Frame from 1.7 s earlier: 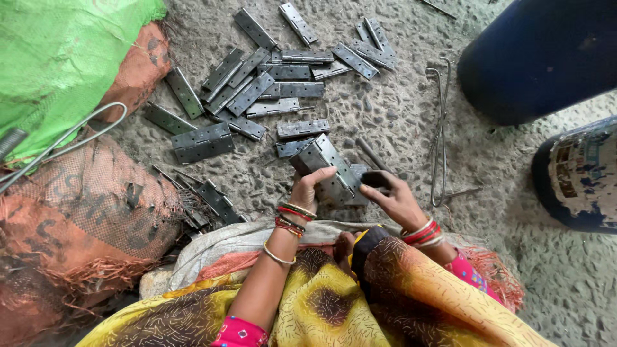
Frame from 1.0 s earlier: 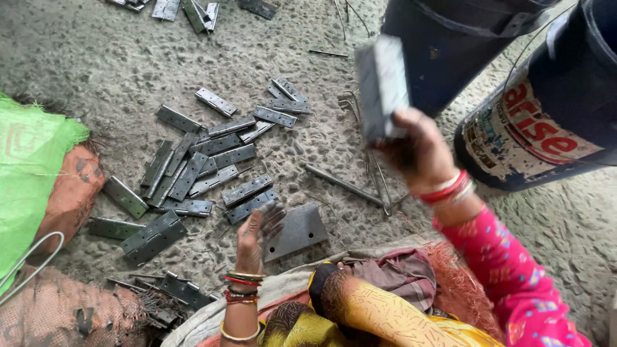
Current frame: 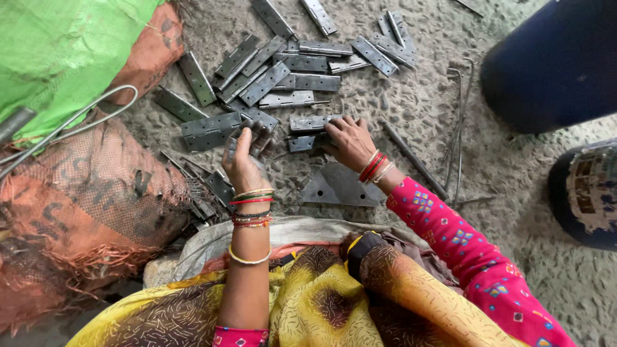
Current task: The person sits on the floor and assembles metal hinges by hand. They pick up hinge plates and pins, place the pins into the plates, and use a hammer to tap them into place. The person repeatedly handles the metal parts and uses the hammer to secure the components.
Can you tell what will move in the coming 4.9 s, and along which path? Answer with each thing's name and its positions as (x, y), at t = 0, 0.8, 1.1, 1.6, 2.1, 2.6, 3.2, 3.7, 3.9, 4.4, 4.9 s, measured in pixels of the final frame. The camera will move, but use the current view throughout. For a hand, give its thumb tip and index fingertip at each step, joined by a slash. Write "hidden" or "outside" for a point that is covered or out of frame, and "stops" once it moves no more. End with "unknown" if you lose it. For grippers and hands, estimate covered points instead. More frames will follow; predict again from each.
steel hinge: (307, 144) (278, 160) (277, 164) (266, 159) (273, 158) (301, 167) (309, 164) (325, 169) (320, 168) (287, 149) (269, 164)
steel hinge: (313, 123) (310, 142) (304, 135) (334, 163) (336, 159) (337, 161) hidden hidden hidden hidden hidden
steel hinge: (211, 131) (211, 131) (211, 131) (211, 131) (211, 131) (211, 131) (211, 131) (211, 135) (217, 139) (278, 143) hidden
left hand: (244, 131)/(243, 125) (270, 141)/(268, 136) (266, 147)/(268, 145) (252, 145)/(250, 149) (262, 143)/(264, 143) (305, 154)/(302, 157) (299, 150)/(306, 149) (325, 162)/(325, 170) (320, 158)/(321, 166) (255, 138)/(275, 135) (254, 152)/(254, 160)
right hand: (325, 147)/(328, 129) (312, 152)/(310, 124) (316, 145)/(314, 133) (347, 174)/(337, 153) (344, 179)/(344, 163) (352, 167)/(346, 162) (318, 152)/(310, 137) (216, 136)/(206, 117) (216, 131)/(218, 125) (278, 106)/(283, 111) (254, 135)/(262, 117)

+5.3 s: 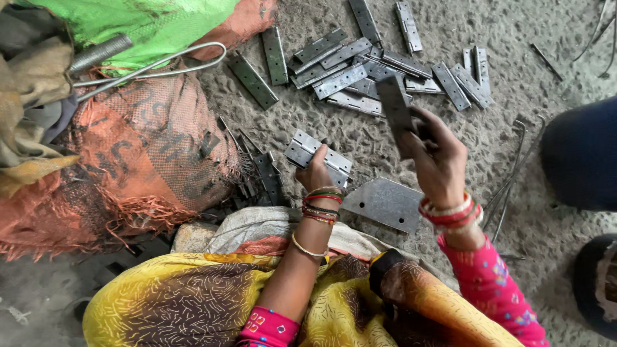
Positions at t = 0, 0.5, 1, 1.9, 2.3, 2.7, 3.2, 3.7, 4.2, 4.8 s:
metal hammering rod: (462, 196) (462, 196) (462, 196) (462, 196) (462, 196) (462, 196) (462, 196) (462, 196) (458, 190) (455, 184)
steel hinge: (319, 160) (321, 162) (345, 153) (328, 155) (327, 156) (345, 155) (339, 155) (339, 154) (353, 157) (427, 195)
steel hinge: (396, 111) (379, 190) (360, 150) hidden hidden hidden hidden hidden hidden hidden
steel hinge: (339, 81) (339, 81) (339, 81) (414, 109) (391, 196) (391, 148) (341, 153) hidden hidden hidden
steel hinge: (356, 103) (356, 103) (356, 103) (356, 103) (356, 103) (356, 103) (352, 104) (352, 105) (356, 153) hidden
left hand: (321, 146)/(312, 153) (325, 148)/(311, 159) (337, 140)/(340, 137) (331, 140)/(321, 138) (333, 143)/(324, 141) (336, 136)/(345, 133) (342, 142)/(338, 136) (342, 140)/(337, 133) (356, 148)/(355, 144) (427, 205)/(423, 177)
right hand: (410, 141)/(414, 116) (392, 208)/(399, 182) (396, 127)/(391, 123) (428, 132)/(432, 116) (395, 215)/(395, 193) (408, 162)/(402, 150) (367, 115)/(373, 95) (361, 120)/(369, 117) (406, 141)/(403, 145) (459, 212)/(476, 210)

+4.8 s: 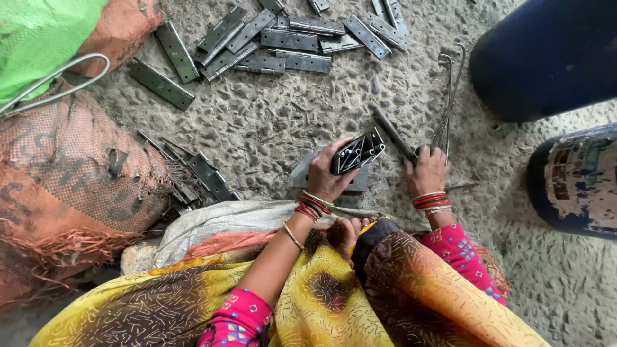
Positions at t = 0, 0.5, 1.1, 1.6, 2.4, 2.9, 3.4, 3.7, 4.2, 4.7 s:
metal hammering rod: (396, 135) (528, 65) (447, 78) (378, 133) outside (597, 83) (377, 129) (355, 150) (495, 122) (450, 135)
steel hinge: (357, 153) (348, 149) (347, 154) (347, 155) (346, 156) (342, 154) (344, 151) (337, 157) (341, 152) (342, 151)
left hand: (360, 163)/(348, 137) (353, 159)/(343, 134) (352, 166)/(344, 138) (351, 166)/(344, 138) (349, 167)/(347, 139) stops
right hand: (408, 161)/(421, 154) (499, 142)/(490, 147) (472, 151)/(454, 162) (409, 168)/(412, 180) (560, 178)/(516, 173) (539, 170)/(497, 171) (404, 178)/(397, 186) (373, 184)/(384, 178) (437, 191)/(419, 187) (435, 200)/(420, 198)

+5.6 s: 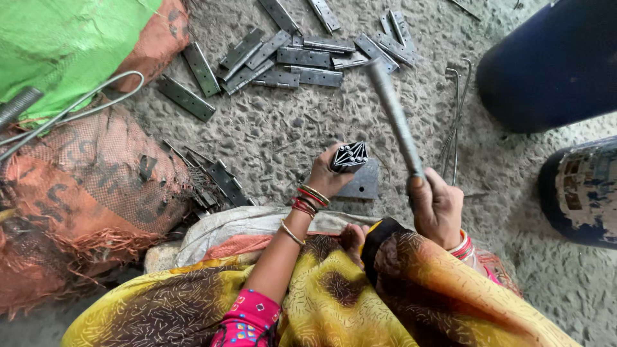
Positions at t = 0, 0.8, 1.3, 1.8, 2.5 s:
metal hammering rod: (397, 123) (385, 170) (418, 162) stops
steel hinge: (349, 157) (343, 157) (356, 173) outside hidden
left hand: (354, 173)/(351, 150) (352, 175)/(348, 156) (351, 162)/(356, 161) (346, 151)/(346, 140) (329, 159)/(326, 147)
right hand: (418, 179)/(414, 194) (389, 187)/(402, 177) (372, 187)/(360, 171) outside (414, 172)/(434, 169)

